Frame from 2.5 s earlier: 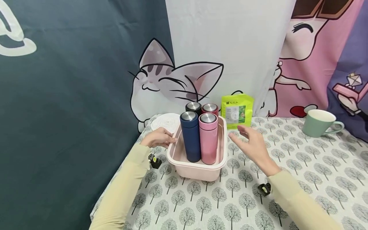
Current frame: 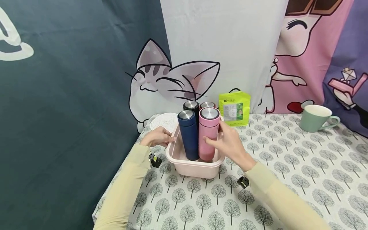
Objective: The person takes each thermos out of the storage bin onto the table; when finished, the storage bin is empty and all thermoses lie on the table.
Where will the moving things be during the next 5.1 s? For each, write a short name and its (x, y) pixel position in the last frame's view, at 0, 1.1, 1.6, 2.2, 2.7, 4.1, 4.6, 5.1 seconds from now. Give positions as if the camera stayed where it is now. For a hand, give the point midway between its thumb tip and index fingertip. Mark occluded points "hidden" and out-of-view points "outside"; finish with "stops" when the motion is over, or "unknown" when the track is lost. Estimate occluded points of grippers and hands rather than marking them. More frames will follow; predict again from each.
pink thermos: (208, 135) (217, 120) (229, 115) (242, 113) (244, 118) (246, 125) stops
right hand: (207, 132) (218, 116) (231, 113) (245, 111) (245, 116) (247, 121) (247, 118) (248, 122)

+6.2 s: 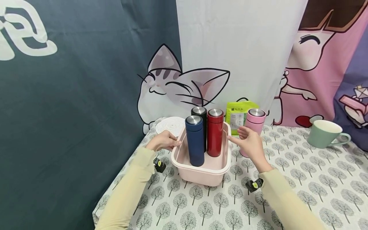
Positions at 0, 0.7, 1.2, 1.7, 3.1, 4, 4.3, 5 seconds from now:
red thermos: (215, 134) (215, 134) (215, 134) (215, 134) (221, 127) (228, 120) (232, 119) (240, 121)
right hand: (234, 132) (225, 128) (221, 127) (215, 129) (221, 122) (229, 118) (232, 117) (241, 120)

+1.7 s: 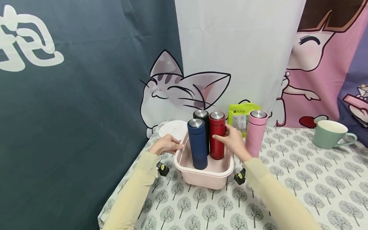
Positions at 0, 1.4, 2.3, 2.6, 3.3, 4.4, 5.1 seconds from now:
red thermos: (217, 137) (223, 129) (229, 122) (233, 121) (241, 123) (258, 131) (268, 139)
right hand: (217, 131) (223, 125) (230, 120) (233, 119) (242, 121) (259, 128) (267, 134)

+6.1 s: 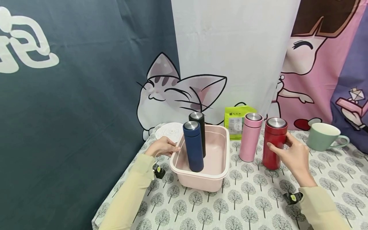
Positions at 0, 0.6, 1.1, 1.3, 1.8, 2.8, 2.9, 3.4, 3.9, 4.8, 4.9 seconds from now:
right hand: (274, 140) (279, 136) (281, 136) (281, 135) (291, 132) (270, 141) (268, 141) (257, 140) (243, 140) (223, 138) (222, 138)

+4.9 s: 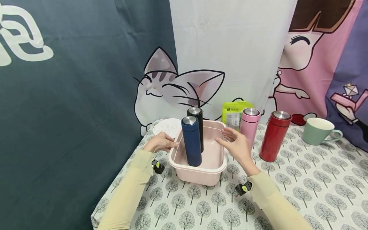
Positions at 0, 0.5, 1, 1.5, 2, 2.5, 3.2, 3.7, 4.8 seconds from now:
navy blue thermos: (192, 142) (192, 142) (192, 142) (192, 142) (192, 143) (193, 143) (196, 141) (199, 140) (211, 132)
right hand: (220, 134) (213, 132) (204, 134) (196, 136) (193, 138) (192, 138) (194, 137) (198, 134) (213, 129)

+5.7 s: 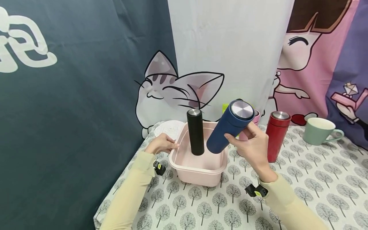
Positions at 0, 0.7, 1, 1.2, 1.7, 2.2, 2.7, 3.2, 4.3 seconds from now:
navy blue thermos: (228, 128) (244, 127) (250, 127) (253, 127) (258, 133) (266, 138) (270, 140) (281, 143) (298, 143)
right hand: (230, 129) (248, 127) (253, 128) (256, 128) (262, 133) (268, 136) (273, 138) (284, 140) (301, 135)

